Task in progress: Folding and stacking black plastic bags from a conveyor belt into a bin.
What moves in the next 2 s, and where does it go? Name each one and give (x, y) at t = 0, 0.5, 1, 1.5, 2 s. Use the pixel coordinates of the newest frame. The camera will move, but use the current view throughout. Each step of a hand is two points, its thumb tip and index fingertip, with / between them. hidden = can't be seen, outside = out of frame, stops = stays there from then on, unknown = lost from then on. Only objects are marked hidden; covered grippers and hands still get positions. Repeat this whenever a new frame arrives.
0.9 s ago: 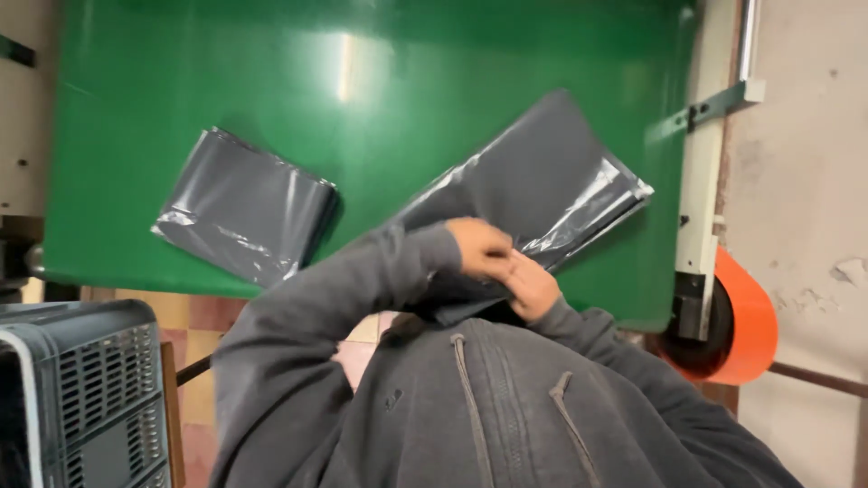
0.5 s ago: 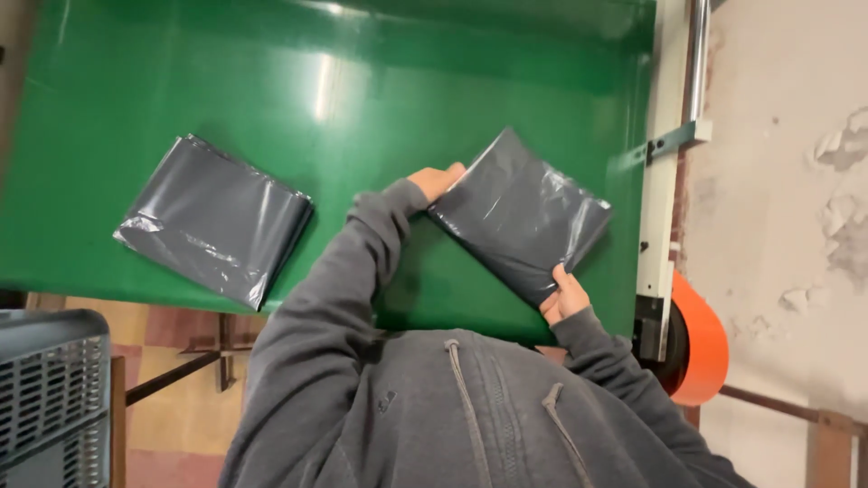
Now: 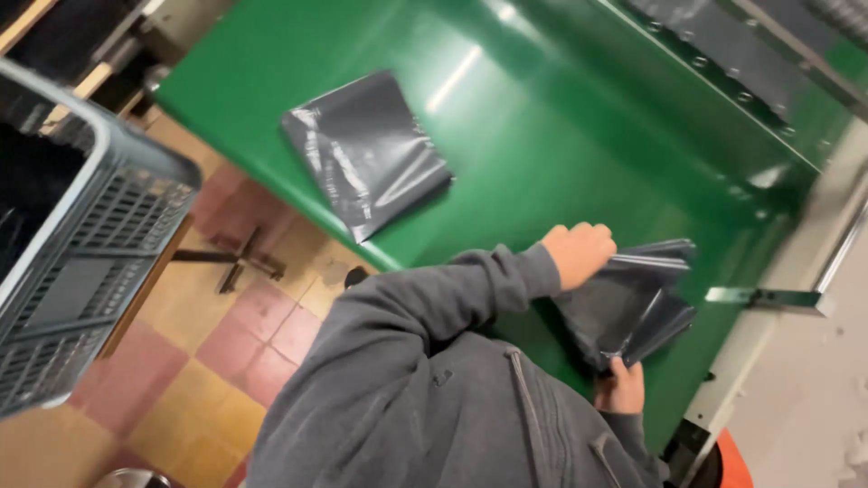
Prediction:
black plastic bag bundle: (624, 305) (455, 170) (441, 200) (130, 291) outside
folded black plastic bag bundle: (368, 152) (302, 193) (226, 240) (136, 296) hidden
left hand: (590, 259)/(597, 250) (406, 119)/(390, 108) (419, 163)/(402, 152) (36, 258)/(12, 241) outside
right hand: (620, 359)/(621, 357) (497, 225)/(506, 212) (484, 226)/(520, 195) (223, 288)/(229, 263) outside

